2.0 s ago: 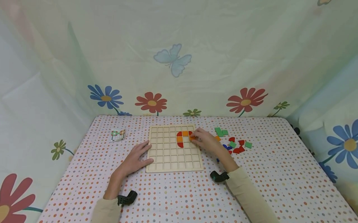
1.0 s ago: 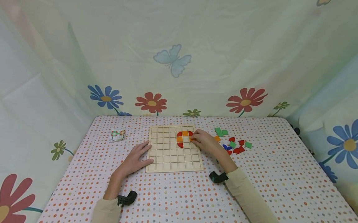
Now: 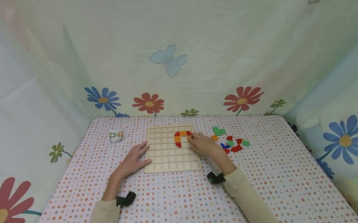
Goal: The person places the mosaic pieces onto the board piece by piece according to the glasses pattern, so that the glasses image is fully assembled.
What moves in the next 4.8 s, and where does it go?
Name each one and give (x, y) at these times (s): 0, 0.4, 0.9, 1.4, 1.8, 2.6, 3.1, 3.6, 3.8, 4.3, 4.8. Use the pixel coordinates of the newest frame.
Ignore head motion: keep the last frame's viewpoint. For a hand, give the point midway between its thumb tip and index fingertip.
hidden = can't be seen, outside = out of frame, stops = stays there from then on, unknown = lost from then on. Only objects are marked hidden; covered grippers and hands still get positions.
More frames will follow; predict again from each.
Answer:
red quarter-circle mosaic piece: (229, 138) (229, 138) (229, 138) (229, 138) (229, 138) (229, 137) (228, 137) (220, 131) (215, 133) (203, 133) (193, 140)
right hand: (197, 142) (198, 141) (198, 143) (209, 136) (230, 132) (237, 138) (235, 137) (226, 132) (221, 132) (210, 135) (200, 141)

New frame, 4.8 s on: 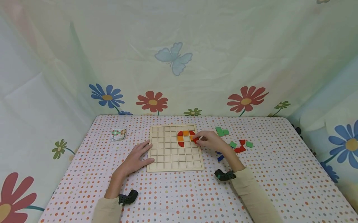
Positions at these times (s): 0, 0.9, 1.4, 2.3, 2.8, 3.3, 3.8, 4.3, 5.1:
right hand: (203, 141) (201, 143) (200, 145) (201, 146) (201, 146) (203, 141) (218, 135) (224, 137) (223, 139)

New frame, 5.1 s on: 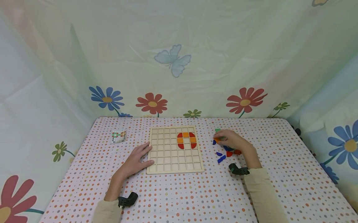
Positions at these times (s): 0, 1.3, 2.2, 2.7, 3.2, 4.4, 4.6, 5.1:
orange square mosaic piece: (217, 139) (203, 134) (186, 146) stops
right hand: (223, 141) (210, 136) (193, 148) (193, 148) (193, 148) (201, 142) (207, 139) (219, 141)

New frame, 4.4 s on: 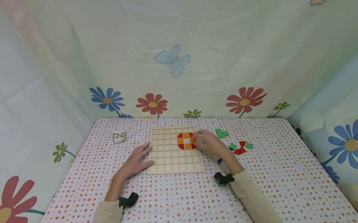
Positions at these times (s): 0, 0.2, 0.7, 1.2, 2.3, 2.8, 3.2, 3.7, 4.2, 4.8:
blue semicircle mosaic piece: (213, 143) (213, 143) (213, 143) (213, 143) (213, 140) (195, 147) (194, 151) stops
right hand: (201, 142) (207, 139) (219, 141) (220, 142) (218, 142) (203, 150) (201, 155) stops

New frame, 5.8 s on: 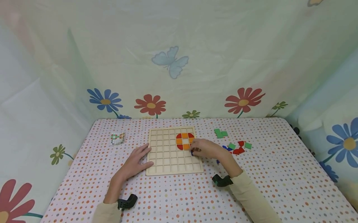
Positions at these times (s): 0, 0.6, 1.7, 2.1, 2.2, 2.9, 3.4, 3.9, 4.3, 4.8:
blue semicircle mosaic piece: hidden hidden (217, 151) (216, 151) (216, 151) (213, 150) (200, 159) (196, 161) stops
right hand: (199, 153) (212, 145) (225, 152) (224, 151) (223, 152) (219, 153) (207, 160) (202, 162) stops

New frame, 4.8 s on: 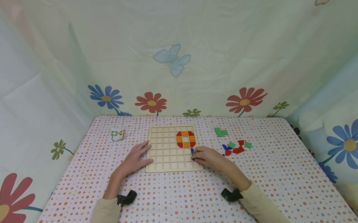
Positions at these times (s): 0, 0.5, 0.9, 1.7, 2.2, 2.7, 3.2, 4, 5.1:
blue semicircle mosaic piece: (222, 156) (222, 156) (222, 156) (222, 156) (222, 156) (222, 156) (221, 156) (207, 152) (190, 166)
right hand: (200, 160) (201, 160) (201, 160) (201, 160) (216, 149) (227, 156) (229, 158) (215, 155) (198, 168)

